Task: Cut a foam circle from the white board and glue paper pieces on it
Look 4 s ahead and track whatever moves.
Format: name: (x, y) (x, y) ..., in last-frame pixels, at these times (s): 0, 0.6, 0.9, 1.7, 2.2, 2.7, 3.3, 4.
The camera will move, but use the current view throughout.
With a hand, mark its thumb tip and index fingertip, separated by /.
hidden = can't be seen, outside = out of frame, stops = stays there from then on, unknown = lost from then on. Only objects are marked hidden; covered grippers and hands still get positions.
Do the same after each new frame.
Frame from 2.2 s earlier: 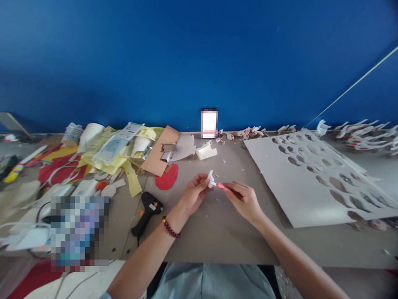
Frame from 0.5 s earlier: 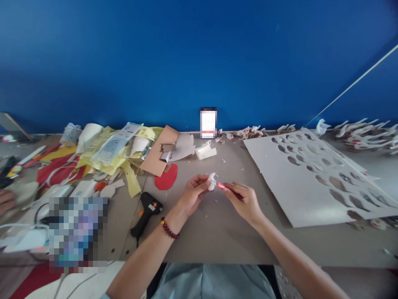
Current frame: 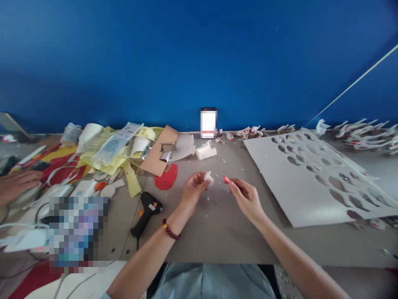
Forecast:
small white foam piece: (209, 178) (213, 182) (216, 184) (215, 186) (218, 185) (216, 182) (214, 181) (211, 179)
red craft knife: (233, 184) (230, 186) (230, 188) (232, 183) (235, 184) (241, 181) (234, 183) (226, 185)
left hand: (212, 179)/(206, 175) (216, 184)/(207, 179) (219, 187)/(211, 179) (215, 186)/(215, 181) (219, 187)/(217, 183) (217, 185)/(213, 178) (216, 184)/(213, 177) (212, 181)/(209, 176)
right hand: (230, 183)/(224, 184) (224, 189)/(222, 182) (222, 190)/(220, 183) (225, 187)/(221, 181) (227, 183)/(224, 184) (230, 180)/(233, 183) (227, 184)/(222, 182) (225, 186)/(220, 185)

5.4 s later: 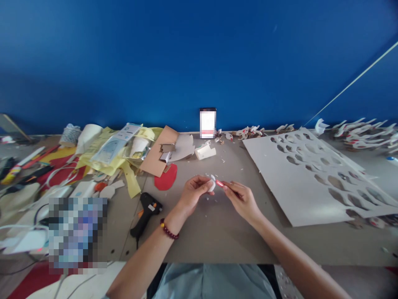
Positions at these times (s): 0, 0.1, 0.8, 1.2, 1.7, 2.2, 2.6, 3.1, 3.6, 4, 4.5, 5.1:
small white foam piece: (211, 184) (211, 184) (210, 184) (210, 184) (210, 184) (211, 184) (210, 184) (211, 184) (218, 190) (218, 187) (215, 185) (210, 180)
red craft knife: (226, 187) (226, 187) (226, 187) (226, 187) (226, 187) (227, 187) (226, 186) (231, 184) (234, 184) (236, 184) (233, 184) (230, 183)
left hand: (213, 183)/(210, 182) (214, 183)/(210, 183) (212, 183)/(209, 182) (212, 182)/(209, 182) (212, 183)/(210, 182) (212, 183)/(210, 182) (212, 182)/(209, 182) (216, 185)/(212, 183) (221, 191)/(220, 187) (215, 183)/(216, 180) (215, 183)/(210, 180) (215, 184)/(209, 176)
right hand: (225, 187)/(217, 185) (224, 187)/(217, 185) (224, 187)/(218, 186) (224, 186)/(218, 184) (225, 187)/(218, 184) (224, 186)/(218, 185) (225, 187)/(218, 185) (228, 182)/(223, 182) (224, 185)/(223, 186) (225, 184)/(227, 188) (222, 187)/(224, 190) (225, 185)/(224, 180)

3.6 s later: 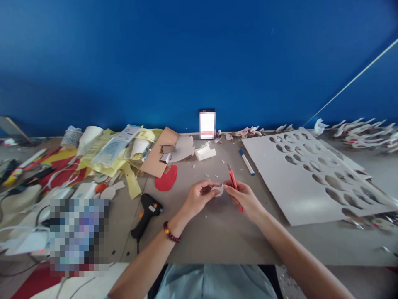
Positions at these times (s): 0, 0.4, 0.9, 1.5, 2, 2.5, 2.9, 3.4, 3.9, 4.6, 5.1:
small white foam piece: (218, 190) (218, 188) (215, 185) (210, 180) (206, 183) stops
red craft knife: (234, 184) (236, 184) (233, 184) (230, 183) (226, 187) stops
left hand: (221, 191)/(220, 187) (215, 183)/(216, 181) (215, 183)/(210, 180) (215, 185)/(209, 176) (209, 188)/(207, 176) (204, 186)/(210, 182) stops
right hand: (225, 185)/(223, 187) (226, 184)/(227, 188) (222, 187)/(224, 190) (225, 185)/(224, 181) (230, 192)/(220, 182) (236, 195)/(221, 186) (234, 195)/(220, 186) stops

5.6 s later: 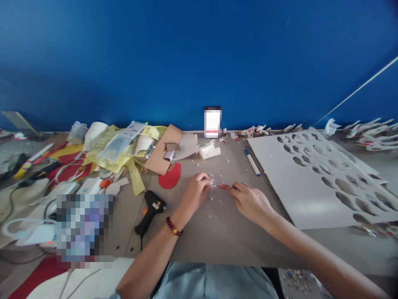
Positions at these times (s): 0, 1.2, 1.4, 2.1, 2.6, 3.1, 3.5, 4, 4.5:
red craft knife: (228, 188) (230, 188) (231, 186) (228, 187) (229, 188) (237, 185) (236, 180) (237, 181) (238, 185)
left hand: (209, 184)/(214, 185) (211, 182)/(213, 189) (210, 182)/(213, 188) (208, 184)/(214, 185) (207, 185)/(214, 179) (212, 186)/(213, 180) (219, 185)/(212, 179) (220, 187)/(219, 179) (214, 181)/(210, 168)
right hand: (236, 195)/(223, 186) (239, 195)/(226, 187) (240, 194)/(226, 185) (237, 194)/(223, 186) (237, 195)/(225, 188) (240, 188)/(232, 184) (235, 181)/(231, 184) (237, 181)/(232, 184) (235, 184)/(230, 185)

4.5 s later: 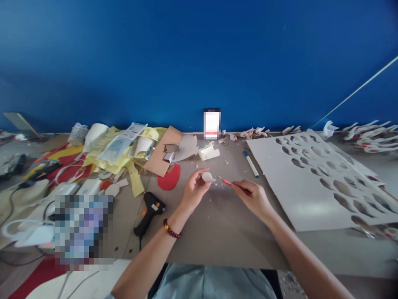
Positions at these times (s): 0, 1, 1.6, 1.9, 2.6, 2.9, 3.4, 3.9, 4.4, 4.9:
small white foam piece: (208, 177) (209, 178) (209, 178) (209, 178) (211, 181) (213, 188) (215, 190) stops
left hand: (213, 182)/(209, 170) (212, 183)/(210, 174) (213, 183)/(208, 176) (213, 183)/(208, 176) (215, 186)/(211, 178) (218, 193)/(212, 185) (214, 183)/(213, 181) (203, 176)/(207, 178) (209, 178)/(207, 188) (212, 185)/(215, 173)
right hand: (233, 185)/(229, 187) (232, 188)/(229, 188) (232, 187)/(229, 188) (232, 187)/(229, 188) (237, 181)/(233, 186) (235, 184)/(229, 182) (230, 190)/(226, 189) (233, 187)/(228, 185) (241, 182)/(233, 174) (237, 187)/(233, 168)

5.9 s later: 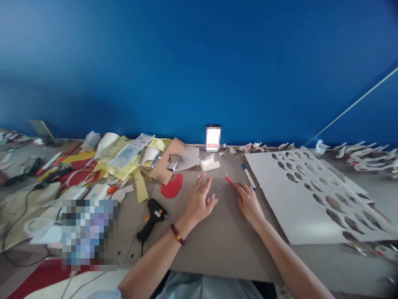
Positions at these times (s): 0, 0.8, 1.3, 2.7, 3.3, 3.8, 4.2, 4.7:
white foam board with holes: (314, 194) (314, 194) (314, 194) (314, 194) (317, 192) (337, 173) (339, 176) (333, 193)
small gray-brown paper piece: (175, 159) (175, 159) (174, 160) (212, 196) stops
left hand: (211, 195)/(212, 177) (210, 195)/(215, 189) (208, 195)/(212, 195) (211, 190)/(209, 193) (214, 195)/(214, 198) (215, 197)/(216, 200) stops
right hand: (241, 194)/(230, 181) (180, 152)/(176, 153) (174, 157)/(175, 158) (244, 182)/(241, 179) (277, 196)/(275, 189) (362, 198)/(346, 183) (338, 203)/(354, 184) (309, 212)/(308, 193)

